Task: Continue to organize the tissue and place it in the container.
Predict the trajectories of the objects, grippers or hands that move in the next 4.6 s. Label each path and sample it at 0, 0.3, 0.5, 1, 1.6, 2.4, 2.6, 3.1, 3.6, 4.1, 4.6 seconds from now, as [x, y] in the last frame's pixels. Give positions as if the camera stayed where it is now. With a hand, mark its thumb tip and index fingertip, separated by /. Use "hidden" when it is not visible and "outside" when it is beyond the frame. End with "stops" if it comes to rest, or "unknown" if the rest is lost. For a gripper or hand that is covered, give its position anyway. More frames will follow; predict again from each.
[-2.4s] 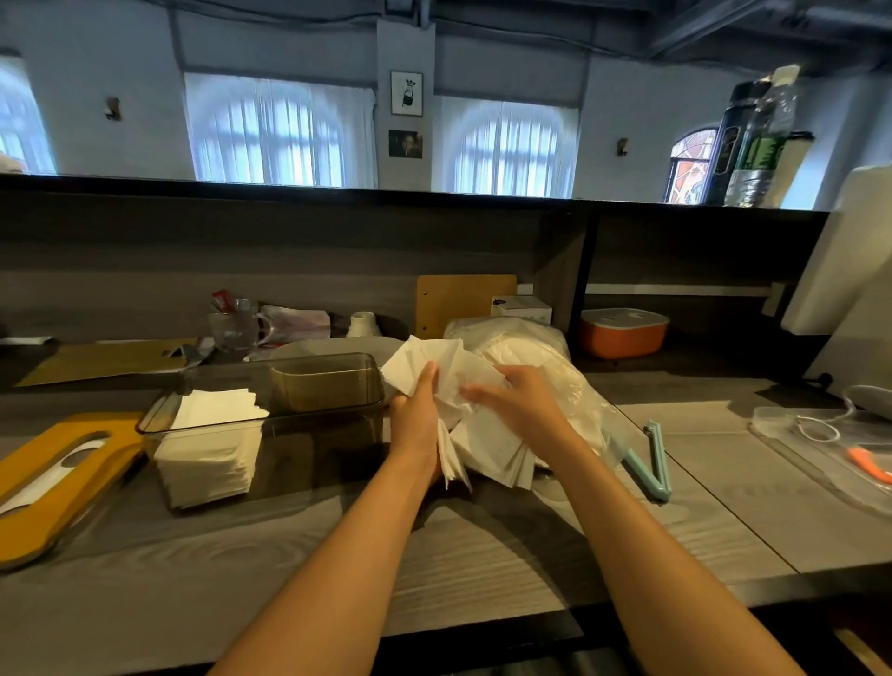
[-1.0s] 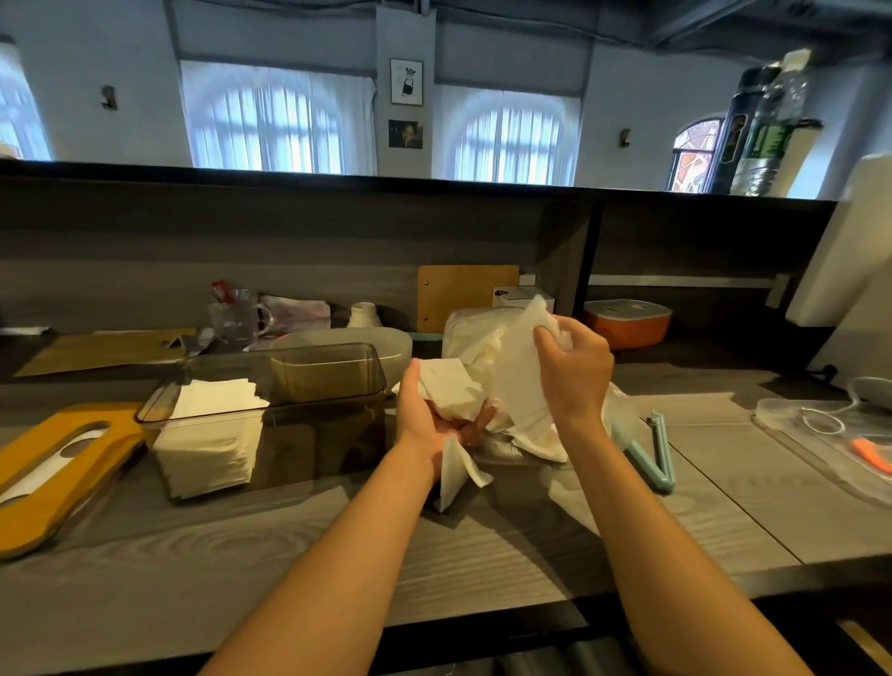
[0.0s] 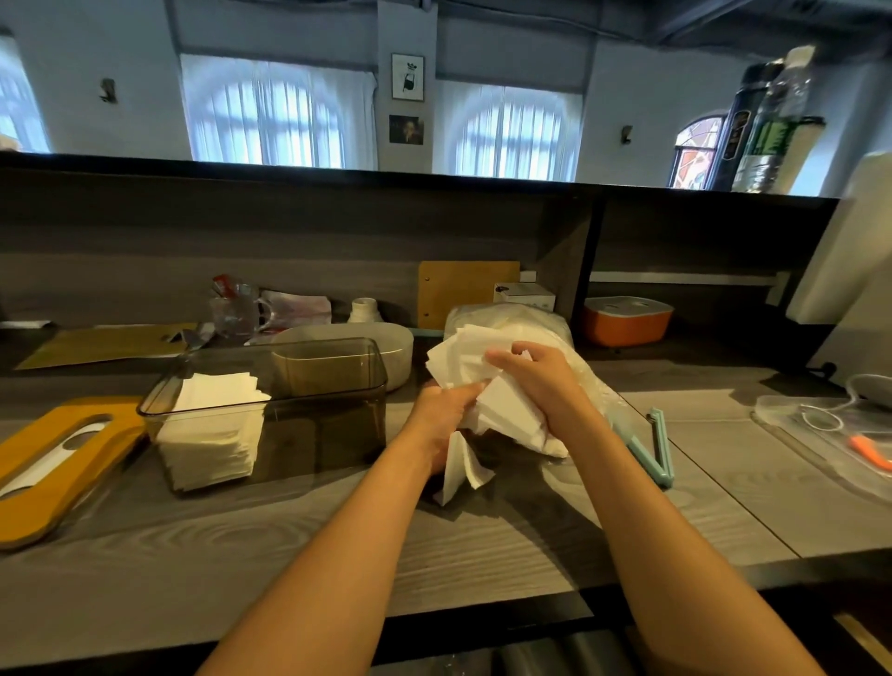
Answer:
bunch of white tissues: [481, 379] [488, 374] [494, 364] [474, 378] [466, 388] [490, 385] [481, 377] [489, 387] [482, 376] [488, 375] [495, 369]
left hand: [486, 379]/[478, 379] [453, 360]/[472, 366] [439, 358]/[457, 363] [452, 353]/[468, 351] [438, 360]/[447, 365] [479, 364]/[462, 377] [463, 360]/[464, 372] [485, 356]/[475, 370] [458, 364]/[466, 371] [472, 372]/[475, 371] [453, 355]/[474, 365]
right hand: [484, 348]/[492, 356] [509, 340]/[519, 356] [538, 330]/[537, 341] [503, 343]/[496, 347] [468, 365]/[464, 332] [516, 333]/[506, 350] [501, 328]/[509, 317] [488, 348]/[485, 349] [479, 341]/[499, 330] [492, 343]/[497, 350] [519, 328]/[520, 335]

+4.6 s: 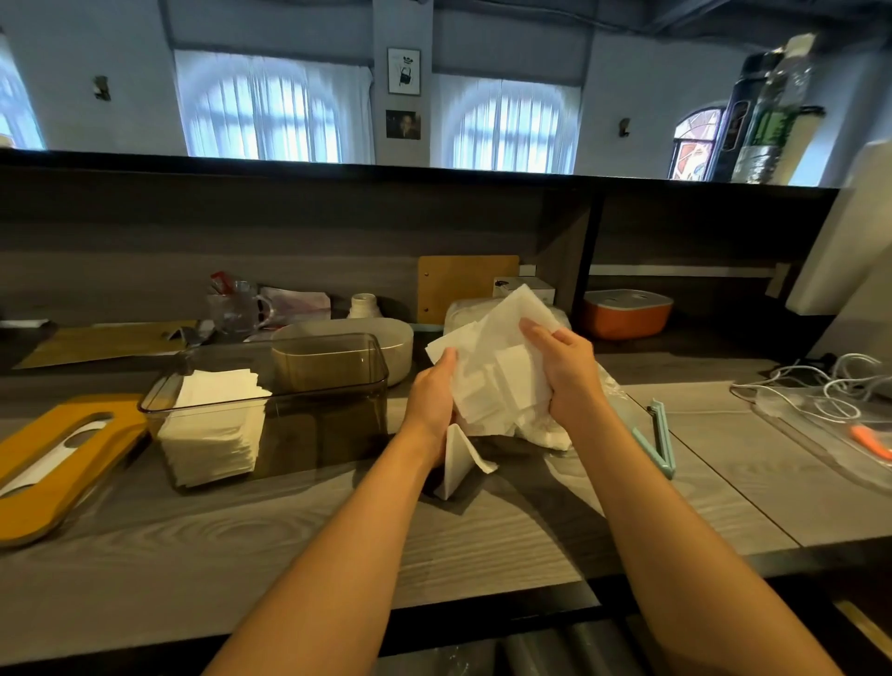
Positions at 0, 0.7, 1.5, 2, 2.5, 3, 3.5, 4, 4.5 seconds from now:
bunch of white tissues: [495, 362] [494, 388] [487, 381] [492, 367] [483, 380] [466, 366] [477, 372] [471, 364] [496, 348]
left hand: [453, 349]/[474, 359] [473, 371]/[477, 376] [496, 382]/[483, 372] [446, 359]/[459, 361] [499, 380]/[487, 374] [468, 359]/[469, 347] [448, 354]/[467, 361] [474, 356]/[474, 354] [433, 343]/[477, 376]
right hand: [518, 322]/[520, 328] [511, 331]/[506, 341] [503, 326]/[509, 327] [535, 313]/[540, 307] [492, 339]/[485, 359] [492, 322]/[492, 346] [525, 311]/[508, 316] [454, 346]/[471, 361] [501, 331]/[496, 338]

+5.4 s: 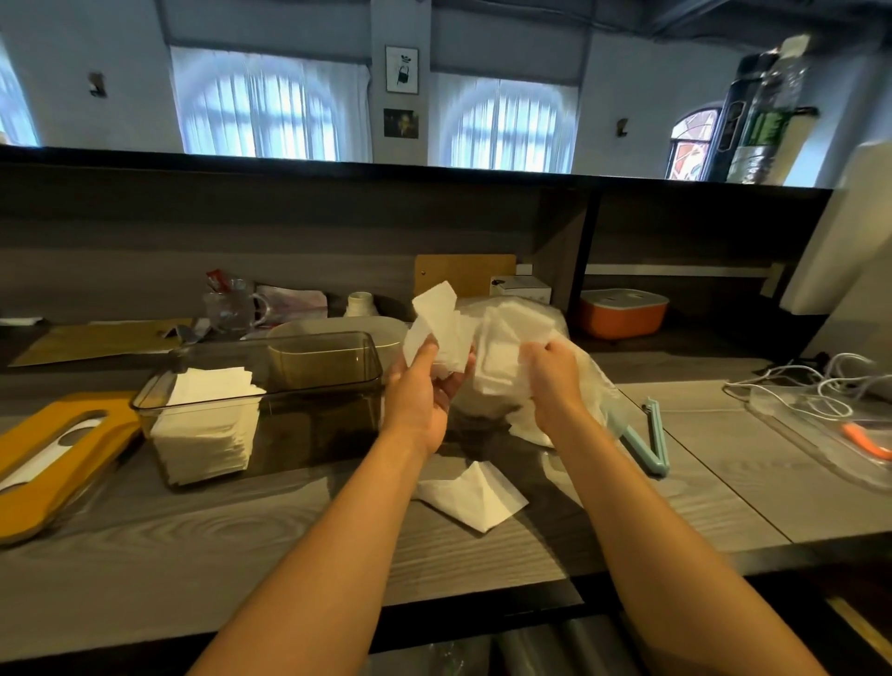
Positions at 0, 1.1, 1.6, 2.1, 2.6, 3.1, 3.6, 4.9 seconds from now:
bunch of white tissues: [477, 342] [492, 341] [468, 352] [473, 357] [485, 357] [486, 363] [486, 375] [455, 383]
left hand: [431, 339]/[431, 336] [440, 349]/[453, 351] [435, 336]/[427, 329] [438, 336]/[441, 328] [476, 361]/[466, 347] [472, 360]/[465, 351] [470, 369]/[466, 366] [456, 367]/[463, 370]
right hand: [525, 348]/[523, 348] [511, 336]/[525, 330] [472, 344]/[480, 330] [461, 350]/[473, 340] [488, 341]/[504, 320] [486, 355]/[500, 348] [483, 354]/[509, 349] [458, 382]/[454, 369]

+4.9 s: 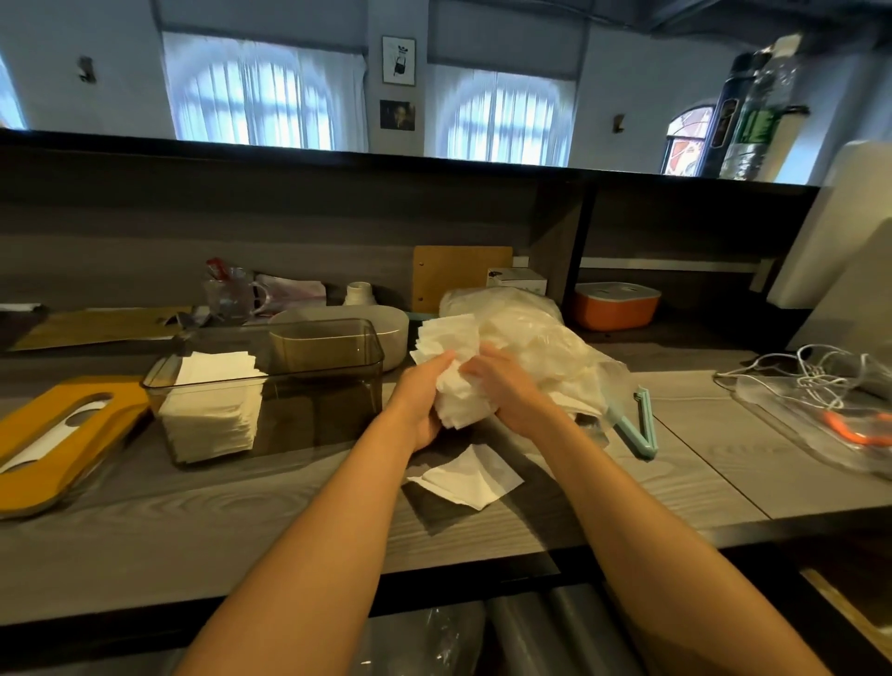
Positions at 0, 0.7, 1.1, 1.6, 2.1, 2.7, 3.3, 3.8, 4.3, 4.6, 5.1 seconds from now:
bunch of white tissues: [453, 369] [446, 391] [434, 396] [467, 400] [460, 398] [456, 383] [461, 382] [451, 376] stops
single white tissue: [468, 477] [476, 464] [467, 387] hidden hidden hidden hidden hidden hidden hidden hidden
left hand: [455, 353]/[461, 356] [443, 382]/[456, 375] [424, 352]/[472, 361] [469, 400]/[486, 389] [455, 374]/[480, 379] [439, 371]/[454, 369] [444, 382]/[449, 368] [445, 382]/[438, 357] [449, 375]/[441, 353] [441, 372]/[436, 360] [448, 375]/[441, 360]
right hand: [456, 367]/[453, 356] [482, 452]/[493, 453] [472, 376]/[458, 348] [461, 364]/[460, 336] [457, 362]/[456, 366] [478, 357]/[476, 363] [490, 349]/[495, 367] [471, 356]/[473, 365] [471, 357]/[470, 367] [493, 339]/[492, 347] [481, 364]/[464, 363]

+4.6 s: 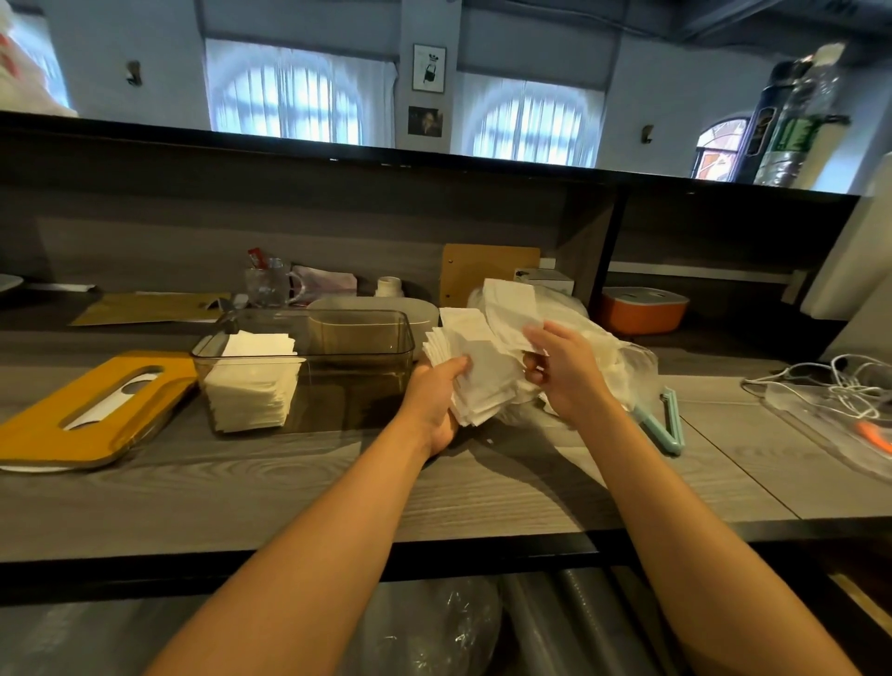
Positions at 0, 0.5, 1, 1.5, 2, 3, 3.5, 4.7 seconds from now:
bunch of white tissues: [482, 362] [479, 366] [494, 380] [494, 384] [494, 387] [488, 376] [491, 374] [483, 381]
left hand: [470, 362]/[465, 350] [477, 364]/[470, 350] [495, 381]/[493, 364] [486, 375]/[503, 369] [495, 376]/[500, 364] [480, 367]/[488, 351] [479, 367]/[488, 353] [454, 326]/[494, 350]
right hand: [523, 331]/[522, 338] [510, 355]/[493, 354] [505, 342]/[494, 313] [506, 337]/[507, 334] [510, 327]/[506, 323] [514, 333]/[511, 327] [518, 334]/[515, 333] [486, 349]/[483, 365]

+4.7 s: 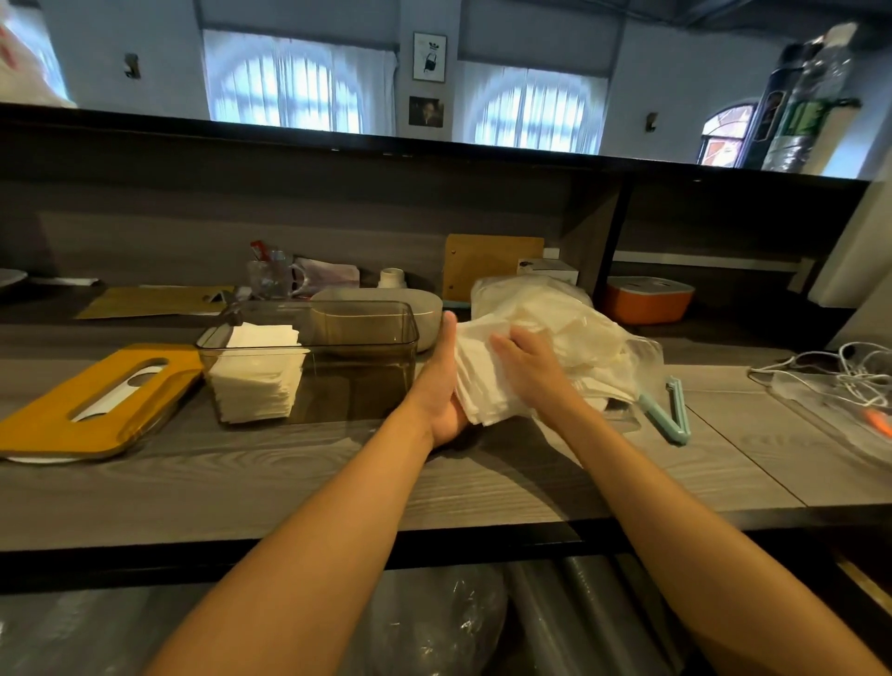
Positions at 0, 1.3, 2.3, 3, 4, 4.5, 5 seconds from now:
bunch of white tissues: [488, 371] [500, 408] [497, 414] [501, 420] [485, 392] [503, 395] [474, 391]
left hand: [458, 316]/[498, 339] [467, 353]/[468, 350] [438, 365]/[448, 364] [464, 364]/[470, 367] [478, 321]/[456, 377] [509, 384]/[501, 391] [472, 357]/[455, 361]
right hand: [490, 339]/[487, 354] [521, 357]/[528, 360] [526, 362]/[516, 365] [526, 368]/[500, 375] [490, 391]/[484, 371] [534, 358]/[512, 358] [489, 417]/[469, 392]

